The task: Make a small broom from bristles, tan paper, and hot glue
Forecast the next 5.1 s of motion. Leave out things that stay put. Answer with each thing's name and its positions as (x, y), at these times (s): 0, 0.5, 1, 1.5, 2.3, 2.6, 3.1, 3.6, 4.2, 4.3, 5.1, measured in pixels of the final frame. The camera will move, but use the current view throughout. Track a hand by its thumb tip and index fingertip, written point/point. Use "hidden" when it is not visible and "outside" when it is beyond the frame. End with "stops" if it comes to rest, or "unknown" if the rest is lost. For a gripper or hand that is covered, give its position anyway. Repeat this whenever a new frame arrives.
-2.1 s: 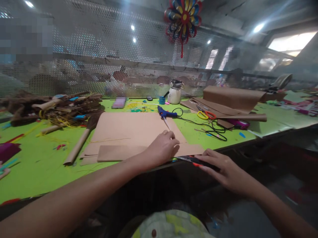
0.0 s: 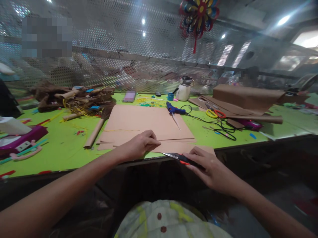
orange and black utility knife: (184, 159) (178, 159) (189, 159) (180, 157) (196, 157) (221, 114) (173, 130) (180, 136) (175, 135) (174, 135) (170, 139)
tan paper strip: (163, 149) (162, 149) (160, 149) (161, 147) (168, 145) (195, 94) (156, 126) (159, 134) stops
left hand: (159, 147)/(162, 149) (158, 146)/(161, 148) (142, 149)/(146, 152) (134, 153)/(140, 151) (145, 143)/(150, 143) (158, 79)/(164, 82) (140, 123)/(142, 124) (149, 130)/(150, 132) (148, 134)/(152, 136) stops
right hand: (190, 166)/(181, 161) (183, 165)/(175, 159) (195, 165)/(186, 159) (184, 163)/(176, 160) (204, 162)/(192, 154) (222, 121)/(214, 110) (174, 132)/(169, 130) (184, 139)/(176, 135) (178, 138)/(171, 136) (177, 139)/(171, 137) (172, 142)/(167, 139)

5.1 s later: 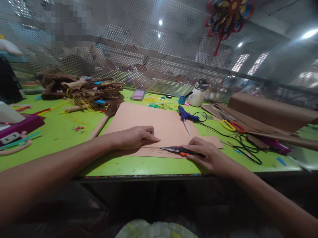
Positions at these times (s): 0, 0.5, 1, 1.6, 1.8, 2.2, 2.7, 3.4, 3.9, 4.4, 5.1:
orange and black utility knife: (183, 151) (175, 150) (170, 151) (165, 152) (164, 152) (157, 152) (145, 156) (216, 125) (196, 140) (192, 143) (202, 132)
tan paper strip: (168, 142) (166, 142) (166, 142) (165, 142) (164, 141) (163, 141) (163, 139) (167, 141) (169, 140) (172, 144) (160, 132)
left hand: (156, 141)/(162, 143) (156, 142)/(162, 144) (155, 142)/(161, 144) (156, 142)/(162, 143) (156, 143)/(162, 144) (155, 143)/(161, 144) (155, 143)/(159, 146) (157, 146)/(154, 138) (161, 143)/(155, 135) (164, 140)/(168, 141) (160, 128)/(162, 123)
right hand: (187, 156)/(179, 150) (179, 156)/(171, 150) (174, 156)/(168, 153) (170, 158)/(165, 154) (169, 158)/(164, 155) (164, 158)/(158, 154) (154, 162)/(148, 159) (214, 131)/(211, 126) (200, 146)/(195, 140) (199, 152)/(195, 145) (204, 141)/(200, 130)

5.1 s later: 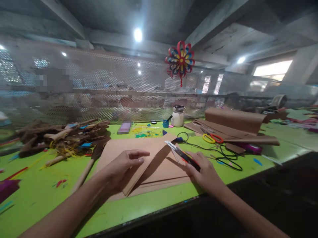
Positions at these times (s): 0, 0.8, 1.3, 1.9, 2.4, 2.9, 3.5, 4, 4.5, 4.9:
orange and black utility knife: (184, 156) (178, 167) (178, 167) (178, 167) (178, 167) (178, 167) (178, 167) (176, 166) (180, 154) (178, 151)
tan paper strip: (148, 165) (152, 151) (148, 175) (143, 167) (151, 161) (148, 166) (147, 162) (143, 159) stops
right hand: (189, 163)/(184, 153) (157, 140)/(158, 145) (160, 147)/(151, 144) (162, 149)/(154, 141) (165, 147)/(157, 139) (163, 150)/(155, 142) (166, 146)/(158, 142) (181, 171)/(182, 169) (188, 157)/(181, 151) (178, 153)/(178, 147)

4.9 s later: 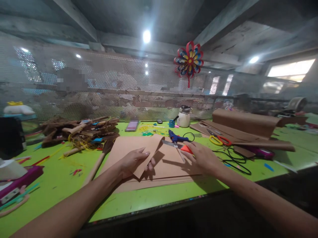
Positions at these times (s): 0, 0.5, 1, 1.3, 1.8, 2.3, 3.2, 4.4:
orange and black utility knife: (184, 149) (176, 149) (191, 144) (219, 144) (209, 143) (206, 133) (200, 157) (194, 156)
tan paper strip: (148, 155) (151, 157) (155, 154) (157, 152) (157, 158) (157, 160) (154, 155) (155, 157)
left hand: (151, 153)/(153, 160) (153, 155)/(153, 161) (153, 156)/(153, 165) (154, 158)/(155, 166) (156, 161)/(159, 165) (157, 162)/(159, 167) (155, 156)/(158, 160) (157, 160)/(161, 159)
right hand: (184, 152)/(184, 146) (175, 151)/(179, 149) (193, 144)/(195, 145) (217, 144)/(219, 146) (208, 144)/(210, 143) (206, 135)/(206, 133) (200, 161)/(196, 154) (194, 160)/(191, 152)

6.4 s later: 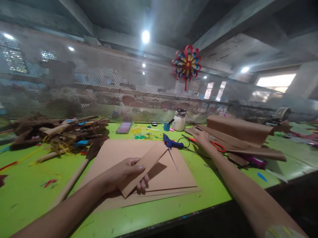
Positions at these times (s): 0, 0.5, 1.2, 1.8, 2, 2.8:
tan paper strip: (144, 167) (144, 162) (145, 166) (140, 152) (136, 156) (145, 162)
tan paper strip: hidden hidden hidden (153, 153) (152, 169) hidden
left hand: (147, 168)/(148, 175) (146, 165)/(150, 165) (146, 161)/(151, 161) (140, 154)/(146, 156) (138, 151)/(145, 153) (148, 157)/(153, 161)
right hand: (192, 134)/(194, 133) (154, 146)/(159, 159) (153, 153)/(159, 162) (161, 146)/(165, 154) (158, 152)/(162, 155) (153, 161)/(150, 159)

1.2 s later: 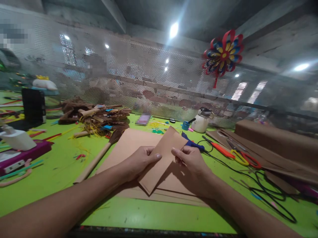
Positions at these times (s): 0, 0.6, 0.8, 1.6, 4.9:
tan paper strip: (162, 160) (158, 144) (154, 148) (163, 155) (163, 162)
tan paper strip: hidden (172, 149) (169, 164) hidden hidden
left hand: (165, 156)/(169, 156) (158, 146)/(163, 150) (157, 143)/(163, 147) (167, 151)/(170, 157) (164, 167)/(164, 170)
right hand: (172, 149)/(177, 159) (182, 143)/(184, 152) (178, 149)/(181, 153) (172, 157)/(168, 154) unknown

